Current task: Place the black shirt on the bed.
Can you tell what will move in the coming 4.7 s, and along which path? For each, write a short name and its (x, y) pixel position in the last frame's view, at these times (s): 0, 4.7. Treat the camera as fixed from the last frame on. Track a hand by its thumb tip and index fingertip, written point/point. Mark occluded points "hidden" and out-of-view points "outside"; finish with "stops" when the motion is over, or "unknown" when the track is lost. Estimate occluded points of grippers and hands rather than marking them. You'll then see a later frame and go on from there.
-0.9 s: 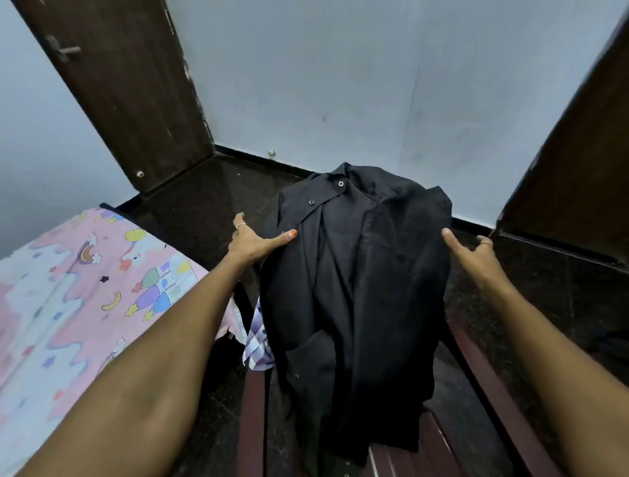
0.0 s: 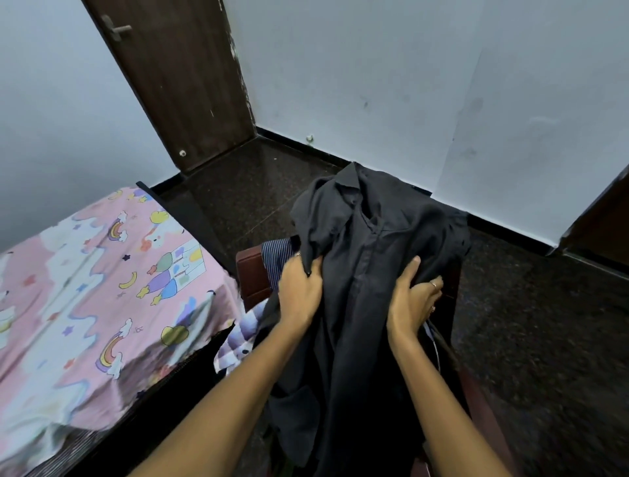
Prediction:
black shirt with bundled clothes: (359, 305) outside
left hand: (316, 255)/(315, 252) outside
right hand: (415, 258)/(435, 272) outside

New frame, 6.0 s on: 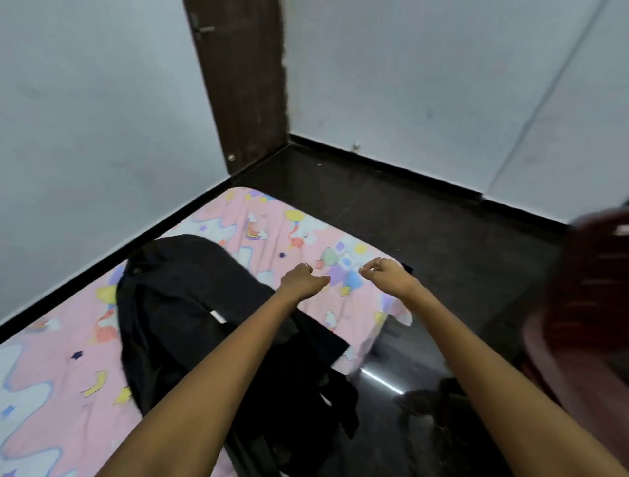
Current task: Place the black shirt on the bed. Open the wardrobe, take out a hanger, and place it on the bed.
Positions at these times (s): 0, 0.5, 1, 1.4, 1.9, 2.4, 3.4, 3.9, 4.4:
left hand: (328, 275)/(309, 269) outside unknown
right hand: (359, 269)/(361, 272) outside unknown

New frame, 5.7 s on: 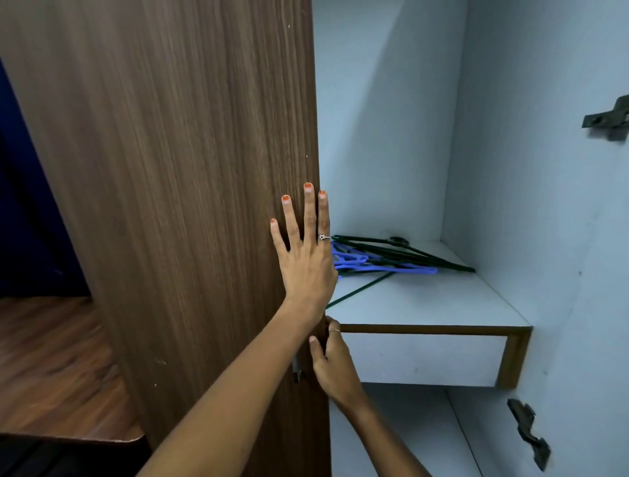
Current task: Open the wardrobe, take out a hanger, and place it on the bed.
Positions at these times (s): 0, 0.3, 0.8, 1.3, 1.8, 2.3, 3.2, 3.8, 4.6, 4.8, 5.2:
plain wooden wardrobe door: (197, 236) (207, 257) (146, 345) (37, 373) (28, 363) (50, 343) (50, 343) hidden hidden hidden hidden
dark green plastic hanger: hidden hidden hidden hidden hidden hidden (386, 240) (386, 240) (392, 234) (386, 224) (331, 245)
left hand: (312, 258)/(314, 194) (306, 280)/(302, 202) (162, 406)/(79, 289) unknown
right hand: (311, 336)/(317, 318) (296, 380)/(313, 339) outside outside outside outside (360, 297)/(362, 272) (376, 245)/(381, 248) (394, 238)/(395, 240) (390, 228)/(388, 225) (356, 261)/(337, 256)

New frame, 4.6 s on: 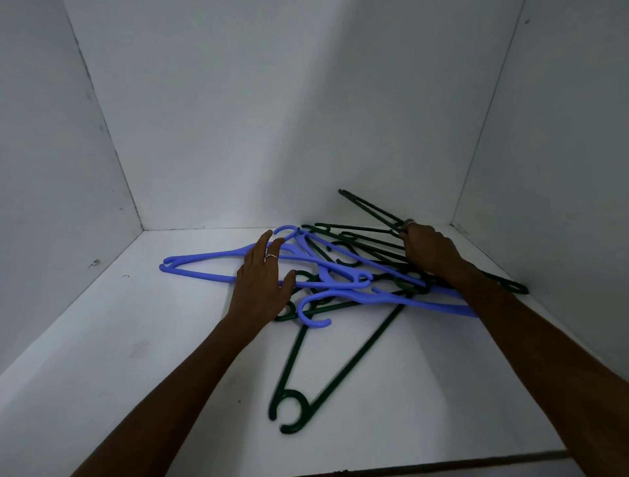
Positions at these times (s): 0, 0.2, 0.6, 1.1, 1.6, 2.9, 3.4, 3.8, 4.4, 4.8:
dark green plastic hanger: (403, 228) (402, 217) (314, 268) (206, 263) (178, 300) (183, 288) (106, 327) (84, 321) (168, 323) (166, 322)
dark green plastic hanger: (418, 249) (418, 249) (418, 249) (418, 249) (422, 249) (205, 295) (130, 335) (109, 329) (179, 328) (179, 329)
blue plastic hanger: (267, 266) (267, 266) (267, 266) (267, 266) (267, 266) (267, 266) (284, 261) (324, 213) (229, 265) (195, 291)
left hand: (294, 271)/(281, 238) (285, 236)/(292, 246) (257, 245)/(280, 268) (197, 242)/(219, 243) (164, 278)/(189, 277) (176, 259)/(185, 264) (63, 303)/(108, 286) (46, 291)/(78, 289) (169, 285)/(198, 293) (190, 283)/(201, 290)
right hand: (408, 236)/(408, 237) (411, 224)/(405, 217) (362, 297)/(327, 292) (367, 238)/(371, 228) (377, 238)/(376, 234) (332, 255)/(328, 245) (323, 257)/(324, 256) (355, 202)/(367, 200) (271, 228)/(301, 225) (265, 246)/(261, 222)

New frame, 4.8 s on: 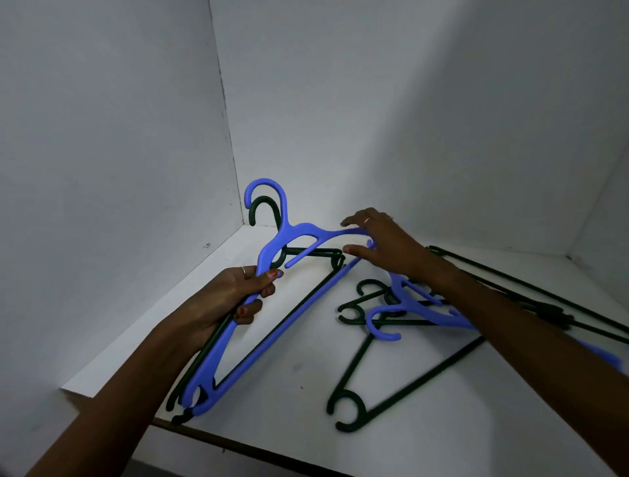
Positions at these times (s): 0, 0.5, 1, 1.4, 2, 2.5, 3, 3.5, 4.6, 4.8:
dark green plastic hanger: (254, 300) (264, 304) (275, 301) (276, 309) (276, 309) (284, 309) (276, 308) (257, 308) (280, 303) (280, 303)
dark green plastic hanger: (263, 307) (272, 311) (279, 307) (282, 315) (283, 315) (292, 316) (284, 316) (264, 316) (287, 309) (286, 309)
blue plastic hanger: (278, 280) (274, 291) (287, 292) (293, 311) (293, 309) (302, 312) (294, 311) (273, 304) (293, 303) (290, 301)
blue plastic hanger: (457, 310) (450, 306) (422, 275) (296, 316) (303, 321) (316, 325) (305, 324) (280, 320) (309, 313) (308, 311)
dark green plastic hanger: (531, 293) (531, 293) (531, 293) (531, 293) (531, 293) (554, 309) (506, 257) (316, 313) (322, 321) (325, 321)
left hand: (276, 272)/(284, 280) (284, 272)/(278, 284) (302, 272)/(299, 275) (305, 261)/(315, 263) (315, 286)/(311, 281) (325, 286)/(319, 276) (318, 288)/(315, 293) (296, 275)/(291, 277) (321, 279)/(320, 284) (321, 278)/(320, 284)
right hand: (343, 250)/(342, 228) (441, 333)/(435, 310) (433, 231)/(425, 245) (302, 259)/(295, 277) (463, 272)/(464, 247) (553, 328)/(558, 320) (512, 233)/(512, 235) (318, 271)/(315, 270) (457, 306)/(459, 299) (461, 286)/(465, 288)

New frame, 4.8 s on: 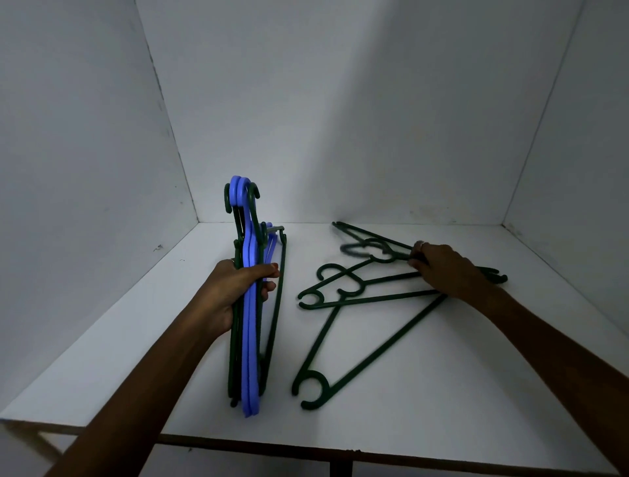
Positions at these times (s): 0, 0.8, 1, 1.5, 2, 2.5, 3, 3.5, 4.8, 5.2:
dark green plastic hanger: (236, 295) (214, 301) (214, 300) (221, 301) (215, 302) (207, 308) (212, 313) (207, 316) (205, 320) (183, 345)
dark green plastic hanger: (241, 299) (221, 303) (220, 303) (229, 304) hidden hidden hidden hidden hidden hidden
blue plastic hanger: (247, 292) (227, 295) (228, 296) (237, 298) (224, 298) (218, 304) (226, 309) (218, 310) (217, 316) (200, 329)
blue plastic hanger: (254, 294) (234, 295) (236, 297) (244, 299) (232, 299) (225, 304) (233, 309) (226, 310) (225, 317) (210, 329)
dark green plastic hanger: (268, 300) (238, 304) (239, 304) (250, 306) (240, 304) (226, 312) (231, 314) (224, 314) (229, 321) (224, 346)
dark green plastic hanger: (403, 250) (258, 305) (253, 303) (258, 307) (255, 306) (243, 313) (240, 315) (236, 315) (239, 322) (235, 347)
dark green plastic hanger: (395, 280) (395, 280) (395, 280) (395, 280) (397, 270) (297, 250) (256, 299) (248, 310) (248, 321) (245, 346)
dark green plastic hanger: (374, 327) (374, 327) (374, 327) (374, 327) (374, 327) (374, 327) (374, 327) (372, 321) (249, 330) (252, 359)
left hand: (276, 266)/(276, 271) (246, 247)/(250, 261) (260, 256)/(259, 268) (265, 265)/(267, 274) (257, 266)/(258, 276) (253, 270)/(254, 280) (262, 277)/(264, 280) (251, 274)/(257, 282) (258, 296)/(259, 306) (256, 323)/(246, 323)
right hand: (410, 260)/(414, 261) (250, 282)/(242, 264) (250, 279)/(244, 263) (371, 252)/(371, 250) (424, 255)/(410, 249) (324, 204)/(306, 194) (282, 239)/(265, 232) (394, 283)/(380, 275) (270, 268)/(271, 229) (275, 268)/(253, 248)

